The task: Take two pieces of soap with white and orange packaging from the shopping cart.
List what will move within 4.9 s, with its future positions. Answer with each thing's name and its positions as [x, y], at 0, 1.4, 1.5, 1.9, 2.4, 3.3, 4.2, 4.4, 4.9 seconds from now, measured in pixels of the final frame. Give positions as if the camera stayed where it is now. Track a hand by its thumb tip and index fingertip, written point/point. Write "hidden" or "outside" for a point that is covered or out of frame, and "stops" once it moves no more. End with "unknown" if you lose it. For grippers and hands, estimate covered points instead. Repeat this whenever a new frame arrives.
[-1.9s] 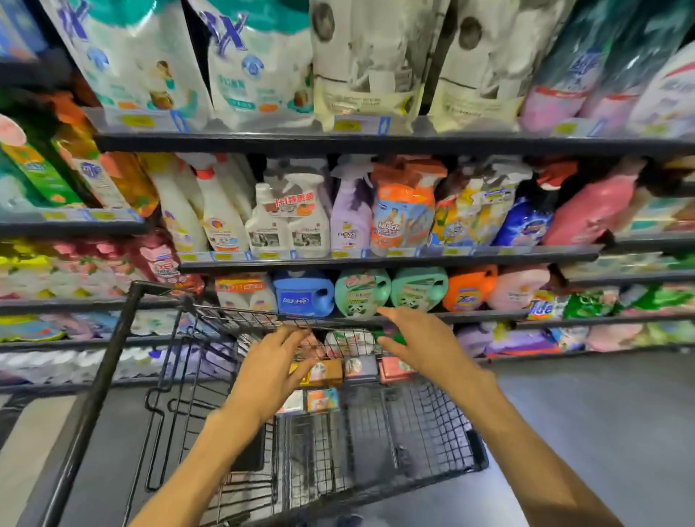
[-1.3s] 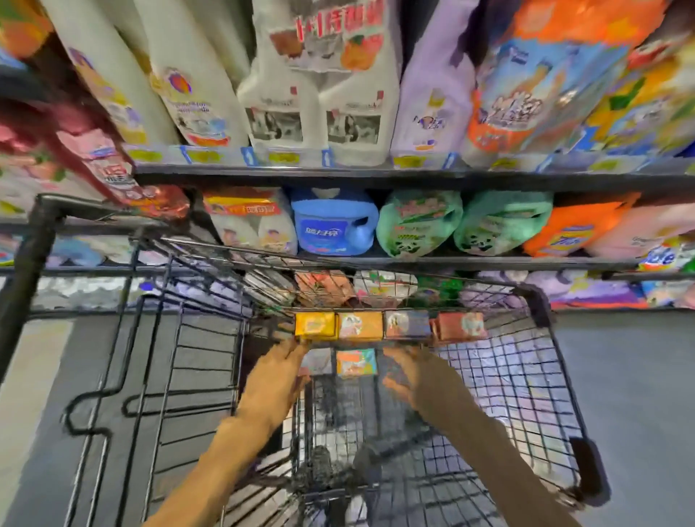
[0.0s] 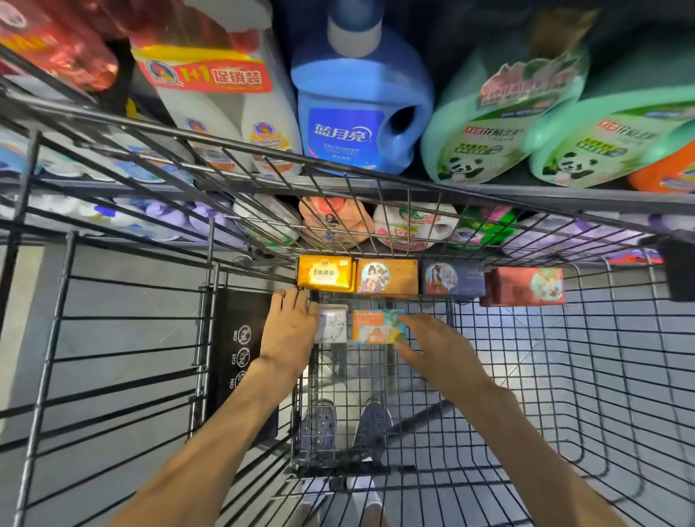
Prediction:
white soap box: [327, 324] [349, 325] [360, 324] [573, 313] hidden hidden hidden hidden hidden
orange and teal soap box: [379, 327] [420, 332] [443, 332] outside hidden hidden hidden hidden hidden
left hand: [307, 341]/[309, 306] [332, 338]/[336, 308] [337, 334]/[346, 306] [523, 351]/[587, 284] unknown
right hand: [398, 341]/[399, 314] [436, 344]/[435, 314] [461, 349]/[458, 313] outside unknown

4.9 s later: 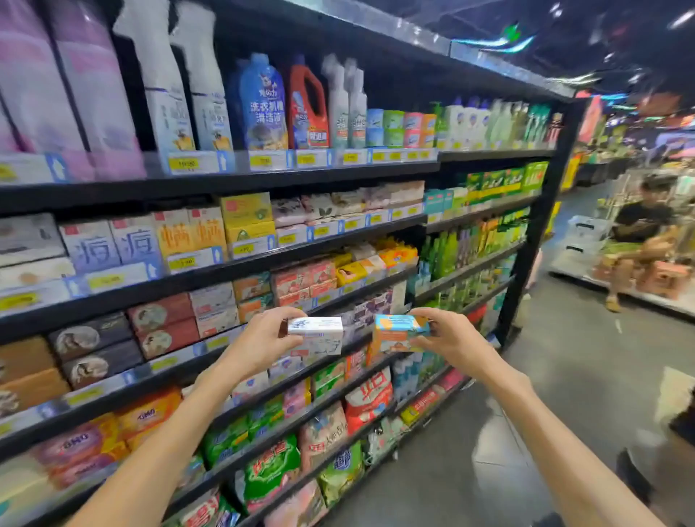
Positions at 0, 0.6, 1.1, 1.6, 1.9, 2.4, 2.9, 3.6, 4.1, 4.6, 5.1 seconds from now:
white soap box: [315, 335] [219, 312] [214, 317] [219, 324] [218, 326] [218, 325] [220, 324] [223, 323] [222, 325] [222, 325] hidden
orange and teal soap box: [400, 334] [287, 290] [271, 284] [268, 293] [263, 296] [261, 299] [260, 303] [260, 304] [258, 302] [258, 302] hidden
left hand: [301, 338]/[306, 317] [208, 316]/[204, 298] [205, 321]/[203, 306] [211, 327]/[206, 312] [210, 330]/[207, 315] [210, 329]/[205, 314] [210, 328]/[205, 314] [216, 326]/[209, 312] [209, 325]/[202, 314] outside unknown
right hand: [411, 342]/[408, 314] [295, 300]/[289, 279] [276, 293]/[271, 275] [273, 302]/[268, 282] [271, 305]/[262, 285] [275, 310]/[269, 290] [275, 311]/[275, 300] [284, 313]/[277, 301] [257, 317]/[253, 308] [115, 440]/[85, 426] unknown

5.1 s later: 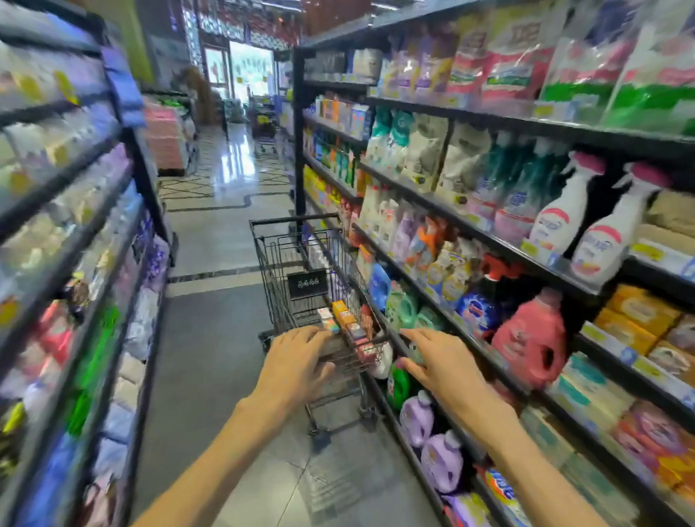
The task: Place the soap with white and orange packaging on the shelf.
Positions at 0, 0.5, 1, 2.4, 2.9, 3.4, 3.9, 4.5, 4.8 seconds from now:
left hand: [332, 367]/[330, 336] [218, 305]/[214, 293] [218, 243]/[215, 232] [316, 252]/[325, 250] [319, 294]/[328, 298] [323, 307]/[332, 308] [320, 304]/[328, 306] stops
right hand: [402, 366]/[403, 338] [274, 293]/[275, 274] [258, 233]/[262, 218] [329, 249]/[340, 247] [325, 295]/[333, 296] [324, 310]/[333, 310] [328, 317]/[336, 317] stops

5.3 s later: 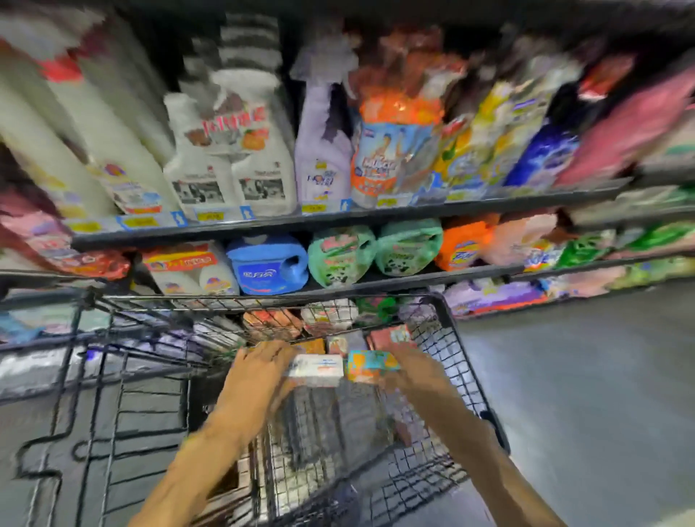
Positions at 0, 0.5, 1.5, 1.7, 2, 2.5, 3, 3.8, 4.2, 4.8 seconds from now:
white soap box: [316, 369] [474, 324] outside outside outside outside outside outside outside outside
orange and teal soap box: [374, 366] [596, 355] outside outside outside outside outside outside outside outside
left hand: [301, 380]/[300, 352] [470, 329]/[465, 291] outside outside outside outside outside outside outside outside
right hand: [389, 372]/[389, 357] [650, 398]/[655, 345] outside outside outside outside outside outside outside outside

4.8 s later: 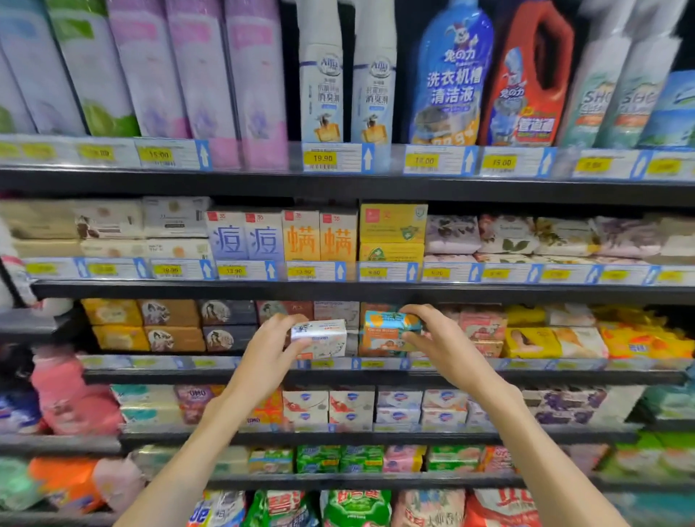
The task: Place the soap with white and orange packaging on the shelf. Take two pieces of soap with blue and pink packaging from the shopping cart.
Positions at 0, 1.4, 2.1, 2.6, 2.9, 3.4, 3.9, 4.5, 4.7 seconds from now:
white soap box: [318, 339] [333, 325] [335, 324] [330, 325] [330, 325] [330, 325] hidden hidden hidden
left hand: [307, 336]/[305, 318] [320, 320]/[319, 305] [321, 321]/[321, 308] [316, 331]/[314, 307] [269, 373]/[263, 347] outside unknown
right hand: [406, 333]/[402, 309] [396, 327]/[399, 309] [396, 314]/[393, 295] [381, 335]/[379, 309] [335, 362]/[323, 336] outside unknown

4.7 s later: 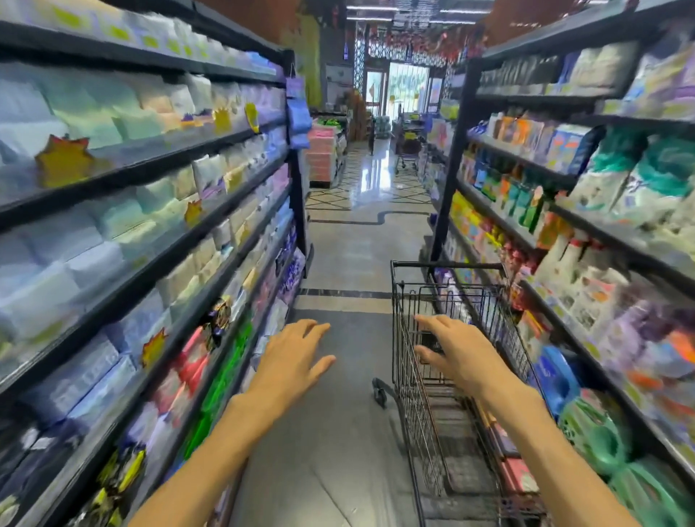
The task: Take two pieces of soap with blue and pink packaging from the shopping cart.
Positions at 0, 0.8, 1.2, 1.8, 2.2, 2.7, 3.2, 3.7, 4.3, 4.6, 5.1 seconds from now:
dark blue soap box: [504, 444] [504, 444] [504, 444] [504, 444] [504, 444] [504, 444] [504, 444] [501, 440] [498, 440] [497, 435] [503, 408]
pink soap box: [518, 476] [518, 476] [518, 476] [518, 476] [518, 476] [518, 476] [521, 473] [519, 477] [517, 479] [514, 475] [520, 452]
left hand: [333, 355]/[327, 322] [441, 257]/[447, 245] [509, 271]/[523, 263] [530, 340]/[540, 347] [505, 389]/[512, 393] [502, 426]/[508, 420] [498, 429]/[511, 424] [498, 429]/[506, 423] [491, 424]/[505, 424] [492, 421]/[504, 421] [496, 393]/[511, 394]
right hand: [416, 346]/[416, 311] [478, 261]/[489, 249] [542, 278]/[561, 269] [556, 369]/[582, 374] [520, 419]/[532, 428] [516, 461]/[532, 470] [529, 455]/[543, 485] [525, 463]/[537, 481] [521, 467]/[542, 484] [512, 462]/[523, 468] [524, 445]/[529, 447]

